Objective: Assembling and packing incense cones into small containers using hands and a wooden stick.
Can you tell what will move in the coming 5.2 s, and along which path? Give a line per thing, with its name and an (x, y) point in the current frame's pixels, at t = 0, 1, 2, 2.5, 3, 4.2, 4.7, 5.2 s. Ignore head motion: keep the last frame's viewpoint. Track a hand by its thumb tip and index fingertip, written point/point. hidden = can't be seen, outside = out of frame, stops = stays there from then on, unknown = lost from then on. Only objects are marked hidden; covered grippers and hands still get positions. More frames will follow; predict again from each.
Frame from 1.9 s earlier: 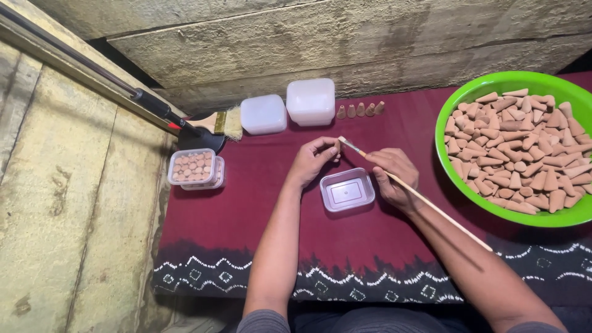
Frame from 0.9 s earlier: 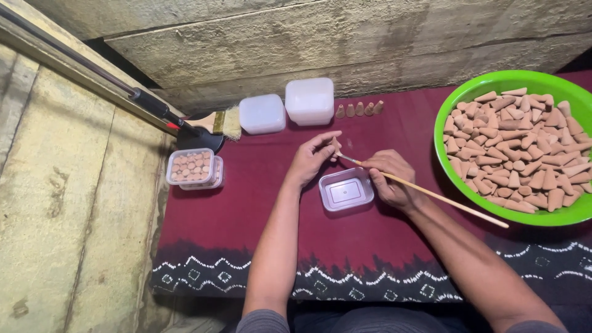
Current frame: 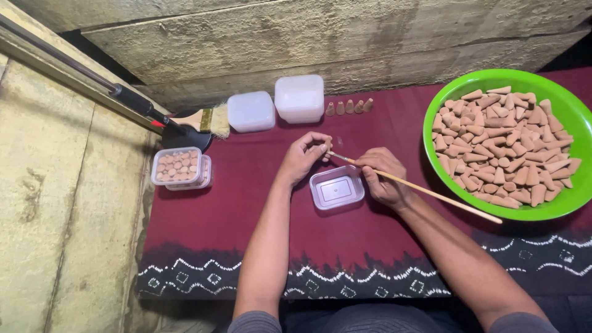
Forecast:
long thin wooden paintbrush: (414, 187) (411, 186) (417, 181) (424, 175) (420, 171) (419, 177) (420, 177) (424, 178)
right hand: (364, 166)/(355, 162) (362, 166)/(353, 163) (374, 157)/(366, 155) (375, 155)/(370, 154) (375, 153)/(369, 153) (374, 155)/(368, 155) stops

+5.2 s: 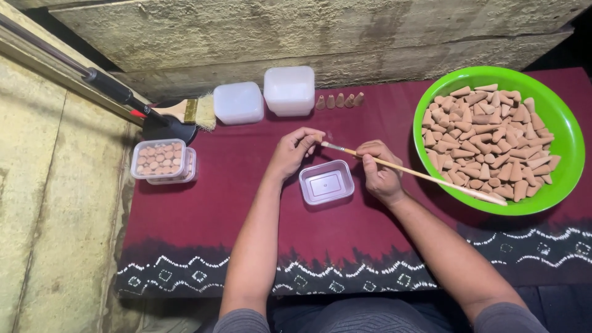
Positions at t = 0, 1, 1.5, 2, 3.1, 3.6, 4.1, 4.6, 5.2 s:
long thin wooden paintbrush: (413, 173) (412, 172) (412, 175) (415, 171) (384, 180) (394, 170) (395, 171) (405, 169) (411, 171)
small clear open plastic container: (327, 183) (327, 183) (327, 183) (327, 183) (342, 174) stops
left hand: (315, 134)/(325, 134) (321, 142)/(325, 134) (325, 144)/(324, 135) (323, 144)/(322, 136) (317, 135)/(316, 129) (317, 137)/(316, 130) (311, 134)/(310, 128) (316, 138)/(313, 119) (322, 136)/(323, 121)
right hand: (367, 152)/(359, 153) (368, 150)/(360, 150) (365, 153)/(357, 154) (368, 150)/(360, 151) (359, 158)/(352, 151) (369, 144)/(361, 141) (371, 143)/(360, 140) (369, 140)/(360, 133) (357, 151)/(353, 150)

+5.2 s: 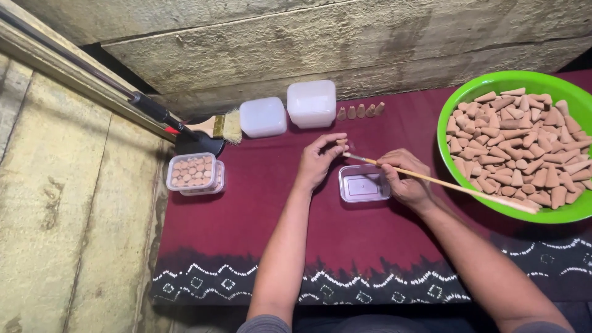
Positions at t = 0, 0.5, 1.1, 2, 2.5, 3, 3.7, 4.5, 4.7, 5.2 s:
long thin wooden paintbrush: (438, 182) (434, 189) (449, 183) (454, 177) (454, 177) (427, 173) (420, 176) (427, 174) stops
left hand: (346, 149)/(346, 135) (345, 153)/(346, 137) (346, 153)/(349, 141) (345, 151)/(345, 145) (339, 148)/(340, 143) (354, 145)/(350, 140) (337, 155)/(339, 148) (348, 185)/(344, 181) (348, 185)/(342, 180) (348, 183)/(339, 179)
right hand: (382, 163)/(378, 163) (385, 164)/(379, 161) (393, 159)/(386, 159) (403, 154)/(395, 156) (400, 154)/(392, 157) (397, 146)/(388, 143) stops

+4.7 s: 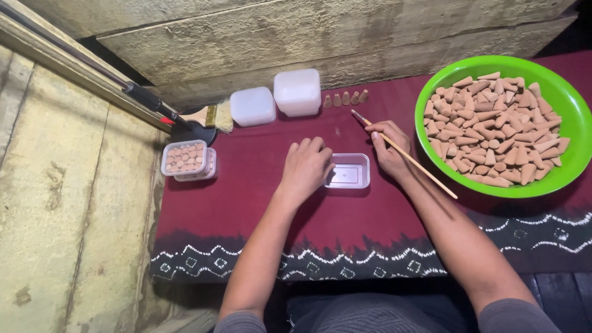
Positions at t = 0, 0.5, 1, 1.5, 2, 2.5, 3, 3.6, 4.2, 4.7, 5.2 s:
long thin wooden paintbrush: (404, 154) (405, 154) (405, 169) (586, 155) (572, 166) (571, 171) (571, 171) (569, 174) stops
green plastic bowl of incense cones: (503, 127) (503, 127) (503, 127) (499, 128) (476, 136) (467, 138) (467, 138) stops
left hand: (331, 166)/(326, 162) (331, 164)/(322, 161) (335, 153)/(328, 156) (441, 152)/(439, 140) (462, 168)/(475, 126) (481, 140)/(489, 120) (488, 140)/(495, 125) (507, 193)/(525, 160) (472, 109)/(479, 90) (495, 170)/(485, 140) (504, 205)/(509, 171)
right hand: (374, 132)/(365, 129) (375, 131)/(366, 128) (378, 140)/(364, 138) (577, 142)/(579, 123) (561, 156)/(565, 142) (552, 154)/(561, 144) stops

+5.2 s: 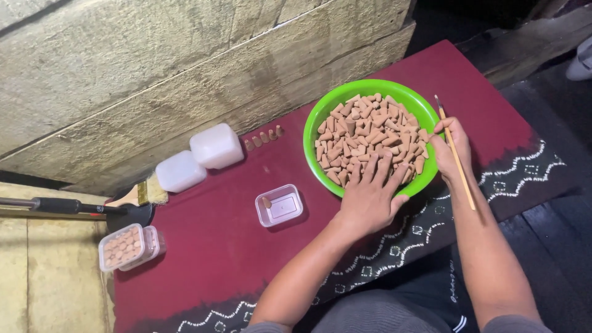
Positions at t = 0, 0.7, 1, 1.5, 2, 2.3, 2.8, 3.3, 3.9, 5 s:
left hand: (407, 196)/(404, 166) (366, 144)/(347, 127) (373, 152)/(362, 140) (353, 125)/(352, 103) (333, 156)/(335, 152) (354, 178)/(350, 169) (366, 147)/(347, 127) (410, 180)/(404, 138) (344, 133)/(340, 112) (408, 147)/(413, 128)

